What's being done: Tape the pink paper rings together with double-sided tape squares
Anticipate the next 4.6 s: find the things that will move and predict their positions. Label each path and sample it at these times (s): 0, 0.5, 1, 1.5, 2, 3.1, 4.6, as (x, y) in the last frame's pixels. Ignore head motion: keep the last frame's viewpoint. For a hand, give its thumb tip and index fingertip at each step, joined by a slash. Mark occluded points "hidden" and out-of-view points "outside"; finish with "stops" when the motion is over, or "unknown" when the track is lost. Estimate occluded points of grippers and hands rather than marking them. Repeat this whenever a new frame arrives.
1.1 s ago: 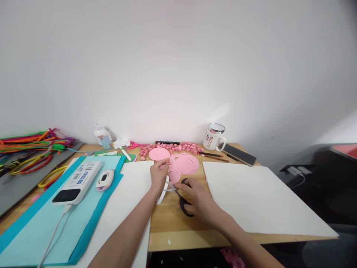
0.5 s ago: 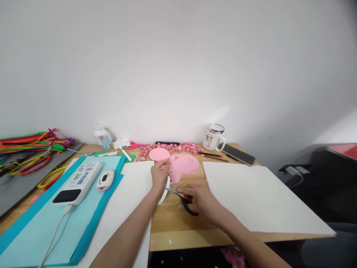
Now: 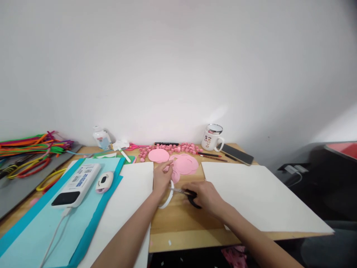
black-handled scissors: (187, 195) (197, 189) (206, 183) stops
left hand: (172, 167)/(174, 162) (174, 170)/(177, 165) (179, 167)/(179, 162) stops

